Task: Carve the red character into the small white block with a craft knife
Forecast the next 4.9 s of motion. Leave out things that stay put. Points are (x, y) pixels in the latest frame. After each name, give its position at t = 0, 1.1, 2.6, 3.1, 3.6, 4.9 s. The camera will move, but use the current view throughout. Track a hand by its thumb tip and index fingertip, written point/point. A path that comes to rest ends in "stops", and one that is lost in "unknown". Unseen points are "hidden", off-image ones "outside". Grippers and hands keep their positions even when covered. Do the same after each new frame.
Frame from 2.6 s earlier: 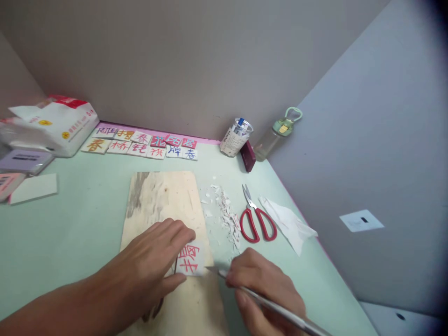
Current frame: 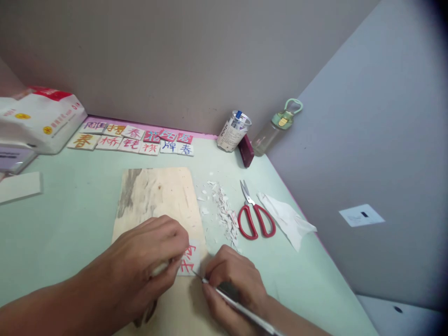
silver craft knife: (237, 304) (202, 286) (243, 270) (242, 271) (241, 284) (244, 292)
left hand: (176, 251)/(176, 270) (177, 265)/(172, 269) (171, 241)/(173, 251) (166, 262)/(194, 248) (167, 261)/(193, 248) (169, 265)/(188, 253)
right hand: (208, 281)/(212, 299) (205, 297)/(203, 318) (210, 266)/(221, 271) (209, 271)/(220, 274) (206, 275)/(213, 284) (207, 277)/(220, 287)

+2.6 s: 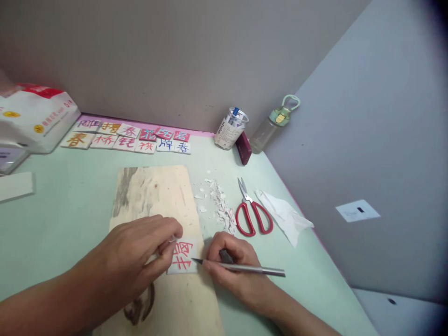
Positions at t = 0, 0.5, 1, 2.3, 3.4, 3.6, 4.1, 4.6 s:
small white block with red character: (182, 256) (183, 257) (182, 258) (182, 261) (183, 263) (183, 262) (186, 266) (190, 271)
silver craft knife: (239, 267) (239, 268) (237, 280) (240, 288) (221, 305) (225, 304) (234, 304) (238, 306)
left hand: (167, 239)/(169, 250) (163, 260)/(191, 246) (164, 259)/(190, 246) (166, 263)/(185, 250) (169, 274)/(177, 259) (178, 280)/(177, 262) (187, 257)/(184, 279) (189, 254)/(184, 272)
right hand: (207, 263)/(218, 268) (205, 268)/(216, 271) (203, 273)/(210, 281) (203, 274)/(217, 284) (200, 277)/(205, 303) (202, 272)/(208, 298) (206, 269)/(213, 291) (203, 270)/(210, 288)

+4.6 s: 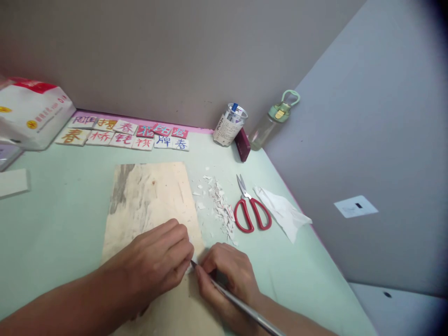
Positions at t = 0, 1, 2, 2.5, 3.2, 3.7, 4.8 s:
small white block with red character: (188, 267) (180, 260) (180, 260) (180, 262) (179, 271) stops
silver craft knife: (236, 301) (246, 268) (244, 301) (243, 303) (240, 304) (223, 303) (244, 298)
left hand: (187, 250)/(182, 268) (177, 237)/(175, 251) (161, 272)/(193, 250) (161, 271)/(189, 250) (164, 283)/(173, 265) (165, 283)/(174, 266) (165, 276)/(176, 261)
right hand: (201, 266)/(208, 284) (210, 257)/(222, 265) (206, 275)/(216, 290) (205, 275)/(217, 291) (204, 268)/(214, 288) (202, 273)/(209, 293) (205, 270)/(217, 288)

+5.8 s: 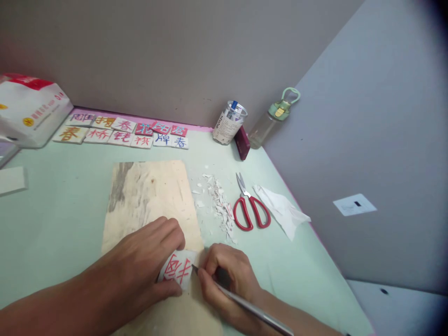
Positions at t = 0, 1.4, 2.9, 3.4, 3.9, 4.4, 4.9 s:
small white block with red character: (178, 269) (182, 284) (191, 281) (194, 280) (198, 266) (200, 262) (200, 261)
silver craft knife: (242, 301) (238, 305) (242, 295) (243, 301) (228, 310) (204, 312) (192, 284)
left hand: (167, 275)/(177, 261) (160, 297)/(181, 273) (164, 294)/(176, 275) (173, 274)/(172, 281) (177, 269)/(174, 283) (175, 264)/(184, 266) (174, 265)/(200, 243)
right hand: (204, 271)/(215, 288) (203, 271)/(213, 288) (203, 265)/(214, 285) (202, 264)/(211, 288) (205, 270)/(208, 296) (202, 283)/(197, 315) (192, 304)/(192, 323)

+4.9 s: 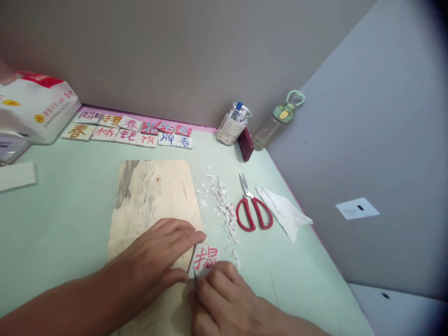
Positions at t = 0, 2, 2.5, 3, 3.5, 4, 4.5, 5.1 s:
small white block with red character: (204, 259) (195, 245) (199, 248) (203, 245) (195, 256) (193, 258) (192, 259) (182, 245)
silver craft knife: (196, 282) (256, 264) (239, 272) (246, 255) (243, 265) (258, 261) (256, 267) (251, 239)
left hand: (178, 263)/(205, 242) (173, 253)/(202, 246) (180, 254)/(198, 233) (155, 292)/(170, 287) (170, 266)/(203, 235) (177, 268)/(192, 251) (172, 265)/(186, 255) (164, 250)/(176, 233)
right hand: (196, 301)/(196, 320) (223, 239)/(222, 228) (206, 250)/(208, 238) (207, 250)/(213, 232) (202, 263)/(207, 244) (227, 242)/(215, 242) (219, 250)/(222, 260) (228, 239)/(221, 241)

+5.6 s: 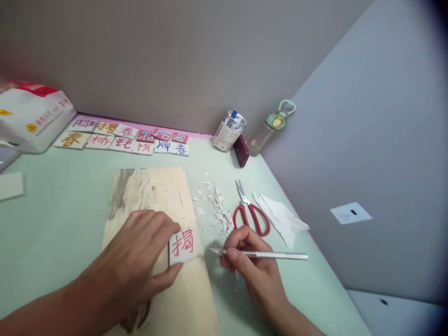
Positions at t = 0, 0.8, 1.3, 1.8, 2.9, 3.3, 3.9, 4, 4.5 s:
small white block with red character: (183, 245) (190, 274) stops
silver craft knife: (258, 254) (242, 298) (240, 301) (229, 303) (240, 299) stops
left hand: (176, 256)/(185, 244) (177, 280)/(188, 273) (179, 281)/(187, 277) (178, 278)/(183, 277) (178, 275)/(184, 276) stops
right hand: (225, 248)/(229, 256) (206, 273)/(209, 285) (204, 273)/(203, 279) (205, 273)/(201, 286) (205, 272)/(210, 285) (205, 274)/(211, 284) (206, 275)/(210, 286) stops

